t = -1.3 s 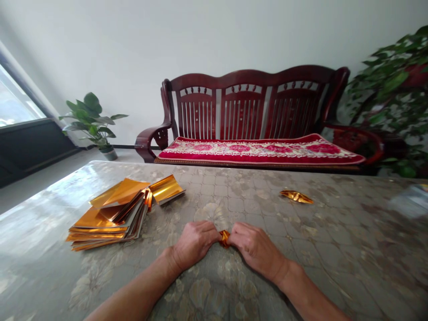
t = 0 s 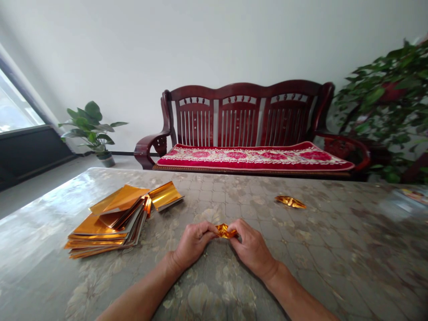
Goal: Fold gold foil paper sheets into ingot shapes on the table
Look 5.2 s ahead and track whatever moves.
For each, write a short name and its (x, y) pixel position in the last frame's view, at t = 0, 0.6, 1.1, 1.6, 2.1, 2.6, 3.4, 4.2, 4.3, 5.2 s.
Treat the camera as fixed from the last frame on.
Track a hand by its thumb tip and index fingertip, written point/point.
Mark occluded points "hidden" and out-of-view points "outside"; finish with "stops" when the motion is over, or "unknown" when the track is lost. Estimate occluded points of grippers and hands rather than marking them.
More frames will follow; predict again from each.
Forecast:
gold foil paper ingot: (224, 232) (223, 232) (223, 230) (223, 231) (222, 232) (223, 230) (225, 224) (223, 226) (222, 224) (289, 202)
left hand: (215, 232)/(217, 236) (216, 233)/(219, 236) (214, 229)/(217, 232) (215, 230)/(220, 234) (216, 231)/(219, 234) (216, 233)/(220, 229) (212, 227)/(215, 227) (210, 225)/(214, 227) (210, 225)/(215, 225) (212, 226)/(215, 219)
right hand: (233, 233)/(229, 235) (231, 237)/(226, 237) (237, 231)/(228, 230) (233, 234)/(227, 235) (233, 234)/(227, 234) (238, 232)/(229, 230) (241, 233)/(233, 223) (242, 230)/(233, 230) (241, 229)/(233, 232) (304, 210)/(297, 207)

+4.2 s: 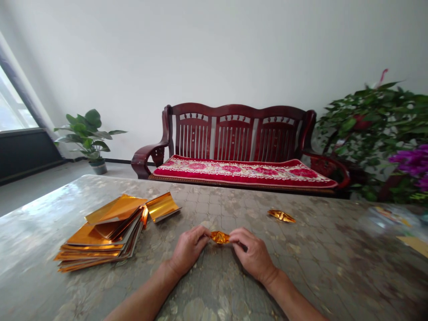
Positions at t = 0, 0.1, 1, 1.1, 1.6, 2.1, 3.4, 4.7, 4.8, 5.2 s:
gold foil paper ingot: (219, 237) (219, 236) (281, 215) (280, 216) (281, 216) (280, 217) (287, 219) (281, 216) stops
left hand: (207, 237)/(211, 239) (207, 236)/(212, 237) (209, 238)/(212, 231) (209, 238)/(213, 232) (209, 238)/(213, 234) (208, 238)/(213, 235) (284, 222)/(284, 212) (270, 217)/(275, 217) (271, 215)/(275, 216) (271, 213)/(278, 213)
right hand: (237, 241)/(229, 242) (237, 241)/(229, 243) (293, 224)/(287, 221) (293, 224)/(287, 220) (294, 223)/(288, 217) (294, 224)/(288, 217) (297, 217)/(287, 208) (293, 217)/(283, 214) stops

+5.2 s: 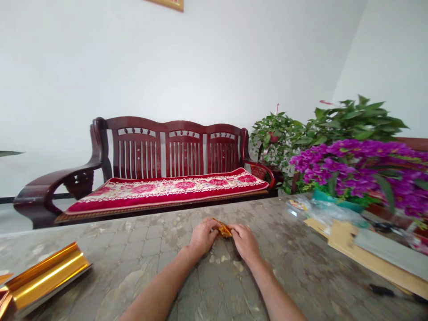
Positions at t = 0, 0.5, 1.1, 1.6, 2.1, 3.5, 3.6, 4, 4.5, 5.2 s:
left hand: (215, 231)/(221, 229) (215, 236)/(220, 228) (213, 231)/(217, 230) (213, 229)/(219, 223) (214, 226)/(221, 222) (196, 239)/(205, 229) (179, 253)/(189, 241) (46, 320)/(66, 299) (51, 288)/(58, 290) (63, 285)/(67, 285)
right hand: (234, 229)/(227, 227) (234, 231)/(226, 227) (233, 234)/(226, 228) (234, 234)/(226, 227) (235, 234)/(227, 228) (239, 231)/(231, 225) (238, 230)/(231, 223) (205, 255)/(194, 250) (180, 271)/(171, 275) (186, 274)/(174, 276)

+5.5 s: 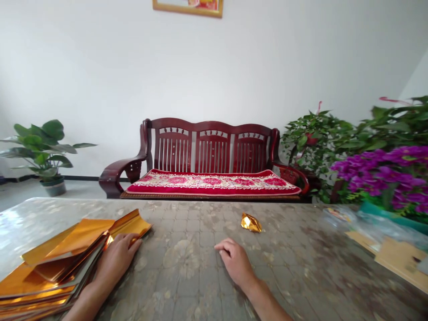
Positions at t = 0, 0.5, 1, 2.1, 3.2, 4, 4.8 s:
gold foil paper ingot: (251, 224) (249, 223) (249, 224) (201, 241) stops
left hand: (140, 238)/(139, 238) (145, 238)/(147, 228) (153, 245)/(159, 238) (208, 239)/(207, 241) (209, 244)/(200, 243) (203, 240)/(198, 241) (207, 241)/(200, 241)
right hand: (224, 251)/(214, 250) (257, 233)/(253, 223) (256, 231)/(255, 225) (209, 252)/(212, 255) (210, 244)/(210, 246) (206, 248)/(207, 247) (209, 247)/(206, 241)

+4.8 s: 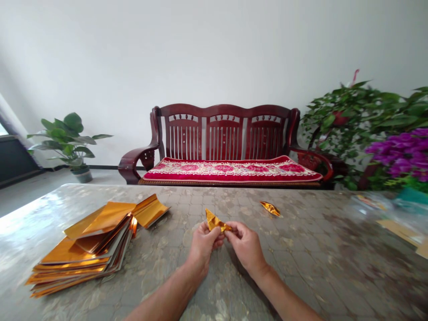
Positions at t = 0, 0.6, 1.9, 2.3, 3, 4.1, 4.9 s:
gold foil paper ingot: (215, 223) (217, 223) (217, 228) (217, 229) (217, 230) (223, 230) (224, 235)
left hand: (224, 225)/(218, 225) (226, 230)/(217, 225) (226, 236)/(219, 230) (225, 238)/(218, 231) (227, 236)/(216, 227) (211, 218)/(216, 215) (218, 224)/(217, 226)
right hand: (226, 230)/(223, 225) (224, 230)/(223, 226) (230, 239)/(223, 221) (230, 238)/(223, 222) (232, 238)/(223, 230) (235, 232)/(233, 232) (234, 234)/(233, 234)

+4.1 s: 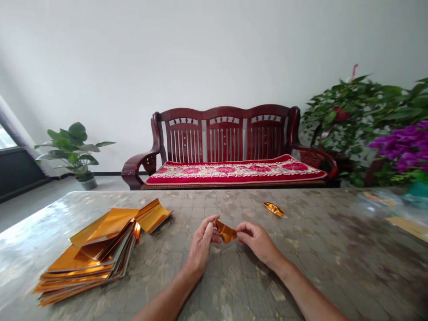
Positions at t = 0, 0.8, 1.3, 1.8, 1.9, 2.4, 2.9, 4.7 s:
gold foil paper ingot: (225, 233) (227, 238) (229, 236) (232, 234) (237, 227) (274, 210) (275, 212) (269, 214)
left hand: (213, 221)/(218, 218) (220, 227)/(219, 228) (218, 230)/(215, 232) (221, 230)/(217, 228) (220, 231)/(216, 223) (220, 234)/(217, 226) (219, 235)/(218, 229) (165, 206)/(169, 202)
right hand: (238, 234)/(236, 234) (237, 236)/(236, 237) (240, 234)/(240, 227) (246, 235)/(240, 226) (254, 228)/(248, 219) (283, 216)/(281, 210) (284, 216)/(284, 211) (299, 217)/(296, 211)

